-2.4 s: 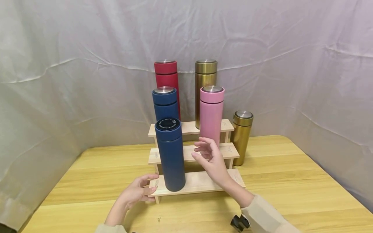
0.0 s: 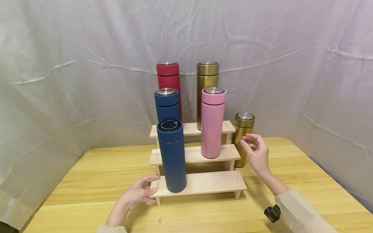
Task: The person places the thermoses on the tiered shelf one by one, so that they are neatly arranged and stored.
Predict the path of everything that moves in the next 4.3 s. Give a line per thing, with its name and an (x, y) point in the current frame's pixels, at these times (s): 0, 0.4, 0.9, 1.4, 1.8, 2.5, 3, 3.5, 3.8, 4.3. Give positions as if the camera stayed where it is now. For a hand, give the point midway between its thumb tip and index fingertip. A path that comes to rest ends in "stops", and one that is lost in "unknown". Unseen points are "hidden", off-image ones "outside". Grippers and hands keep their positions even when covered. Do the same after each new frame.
gold thermos with silver top: (242, 139) (242, 139) (242, 139) (242, 139) (242, 139) (242, 140) (244, 141) (245, 142) (247, 142) (253, 142)
right hand: (245, 139) (250, 132) (254, 131) (251, 130) (247, 129) (245, 131) (247, 131) (250, 132) (252, 132) (257, 131)

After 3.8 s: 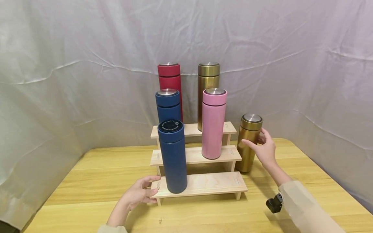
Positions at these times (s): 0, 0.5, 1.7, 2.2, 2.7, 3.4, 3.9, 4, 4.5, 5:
gold thermos with silver top: (248, 143) (254, 143) (263, 143) (257, 146) (247, 148) (231, 150) (224, 153) (223, 154) (221, 155) hidden
right hand: (253, 133) (258, 132) (268, 131) (262, 133) (252, 135) (236, 140) (228, 144) (227, 145) (224, 146) unknown

